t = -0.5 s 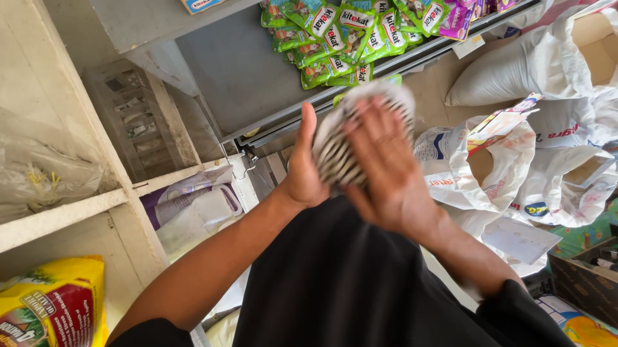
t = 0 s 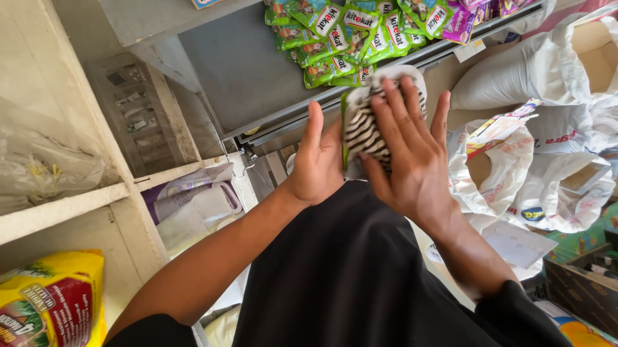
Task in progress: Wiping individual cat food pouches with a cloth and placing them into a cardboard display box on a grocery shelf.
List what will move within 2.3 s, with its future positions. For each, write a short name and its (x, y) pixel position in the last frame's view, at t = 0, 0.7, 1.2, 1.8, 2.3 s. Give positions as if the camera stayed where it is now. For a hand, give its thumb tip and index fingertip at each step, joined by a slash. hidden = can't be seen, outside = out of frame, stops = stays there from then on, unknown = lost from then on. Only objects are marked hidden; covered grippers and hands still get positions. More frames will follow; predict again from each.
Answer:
black-and-white striped cloth: (382, 120) (383, 137) (386, 119) (388, 124) (370, 142)
green Kitekat cat food pouch: (372, 131) (375, 128) (378, 131) (368, 127) (367, 117)
left hand: (312, 106)/(380, 100) (309, 104)/(382, 101) (318, 105)/(388, 106) (306, 96)/(383, 98) (299, 98)/(374, 98)
right hand: (361, 162)/(366, 105) (363, 175)/(374, 120) (370, 168)/(369, 112) (369, 166)/(372, 118) (363, 183)/(360, 130)

